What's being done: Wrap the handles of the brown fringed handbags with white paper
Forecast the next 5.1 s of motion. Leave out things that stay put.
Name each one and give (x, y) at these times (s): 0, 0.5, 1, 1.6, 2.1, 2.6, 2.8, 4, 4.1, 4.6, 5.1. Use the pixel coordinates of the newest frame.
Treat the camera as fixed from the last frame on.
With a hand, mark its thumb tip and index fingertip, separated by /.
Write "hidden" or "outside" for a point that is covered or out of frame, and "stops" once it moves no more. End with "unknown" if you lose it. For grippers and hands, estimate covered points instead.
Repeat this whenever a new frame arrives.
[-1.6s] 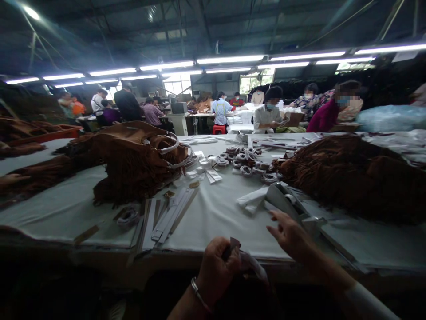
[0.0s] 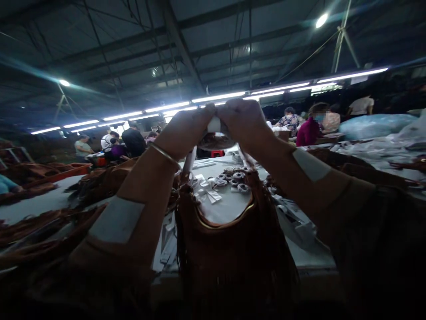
brown fringed handbag: (233, 258) (221, 204) (224, 208) (222, 210) (222, 212) (223, 210) (221, 210) (221, 208) (221, 208) (224, 207) (229, 208)
white paper strip: (214, 124) (218, 186) (232, 269) (234, 268) (235, 267) (235, 266) (237, 263) (231, 249) (230, 249) (235, 247) (241, 249)
coiled paper-wrapped strap: (216, 140) (218, 194) hidden hidden hidden hidden hidden hidden hidden (242, 241) (250, 244)
left hand: (201, 102)/(207, 129) (217, 178)/(210, 191) (235, 273)/(238, 280) (239, 276)/(243, 280) (243, 283)/(246, 286) (239, 273)/(237, 275) (240, 271)/(240, 272) (228, 252)/(231, 259) (231, 250)/(232, 260) (233, 248)/(236, 256) (240, 249)/(242, 256)
right hand: (223, 103)/(223, 123) (220, 178)/(227, 187) (235, 261)/(241, 275) (235, 258)/(242, 272) (236, 271)/(240, 280) (233, 254)/(241, 267) (232, 254)/(240, 266) (237, 253)/(230, 248) (236, 253)/(230, 245) (295, 205)/(294, 203) unknown

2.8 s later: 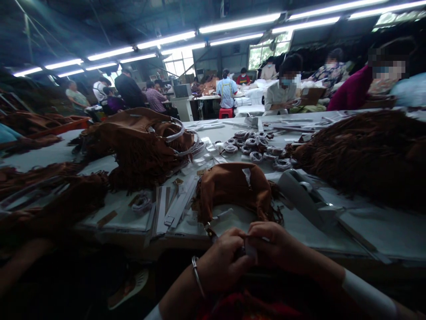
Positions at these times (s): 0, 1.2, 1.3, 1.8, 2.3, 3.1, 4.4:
brown fringed handbag: (234, 185) (235, 184) (236, 184) (239, 183) (243, 183) (243, 186) (240, 187)
white paper strip: (250, 251) (246, 238) (245, 237) (249, 233) (255, 233) (266, 235) (265, 239)
left hand: (255, 262)/(254, 261) (244, 243)/(245, 250) (247, 241)/(246, 250) (249, 235)/(249, 243) (255, 234)/(254, 239) (262, 241)/(263, 242) (260, 248)/(265, 244)
right hand: (246, 241)/(254, 254) (255, 246)/(245, 236) (252, 244)/(244, 233) (337, 189)/(333, 185) unknown

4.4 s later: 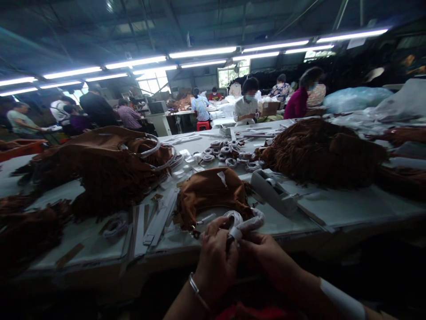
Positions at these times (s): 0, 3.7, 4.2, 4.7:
brown fringed handbag: (113, 155) (93, 147) (93, 122) (118, 198)
left hand: (232, 242)/(237, 237) (124, 161)/(113, 146) (69, 100)/(58, 93) (58, 78)/(69, 81)

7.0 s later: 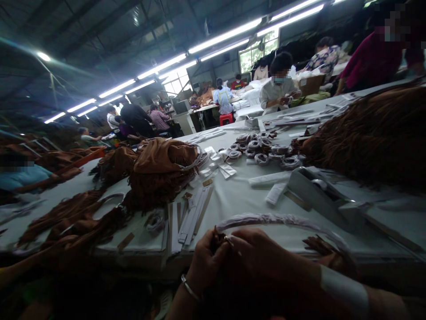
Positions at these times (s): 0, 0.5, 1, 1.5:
brown fringed handbag: (266, 289) (263, 275) (275, 275) (263, 272)
left hand: (228, 243)/(226, 235) (230, 239)/(216, 210) (238, 225)/(235, 207) (251, 212)/(252, 219)
right hand: (235, 247)/(229, 249) (280, 213)/(282, 222) unknown

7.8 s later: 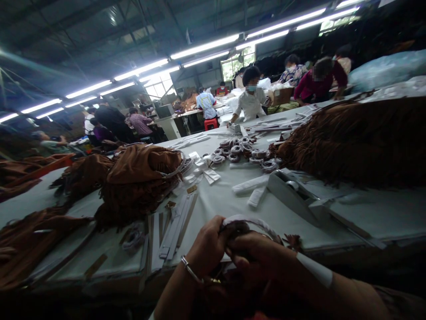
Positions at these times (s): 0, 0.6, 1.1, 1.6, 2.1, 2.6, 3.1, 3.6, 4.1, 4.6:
brown fringed handbag: (236, 293) (233, 289) (247, 269) (253, 269) (246, 278) (248, 275) (244, 280) (246, 283) (242, 284) (241, 290)
coiled paper-wrapped strap: (238, 235) (233, 225) (231, 224) (228, 226) (230, 224) (228, 224) (226, 226) (225, 229) (226, 239) (227, 240)
left hand: (230, 228)/(229, 232) (224, 224)/(226, 217) (229, 229)/(223, 213) (224, 226)/(219, 215) (224, 224)/(230, 224) (224, 225)/(227, 225) (222, 225)/(226, 225) (227, 229)/(229, 223) (224, 233)/(228, 245) (233, 236)/(238, 245)
right hand: (227, 246)/(228, 251) (229, 232)/(226, 236) (225, 238)/(227, 242) (221, 239)/(223, 243) (224, 237)/(224, 242) (225, 249)/(220, 234) (232, 250)/(219, 241) (232, 232)/(232, 243) (228, 241)/(230, 249) (234, 244)/(229, 249)

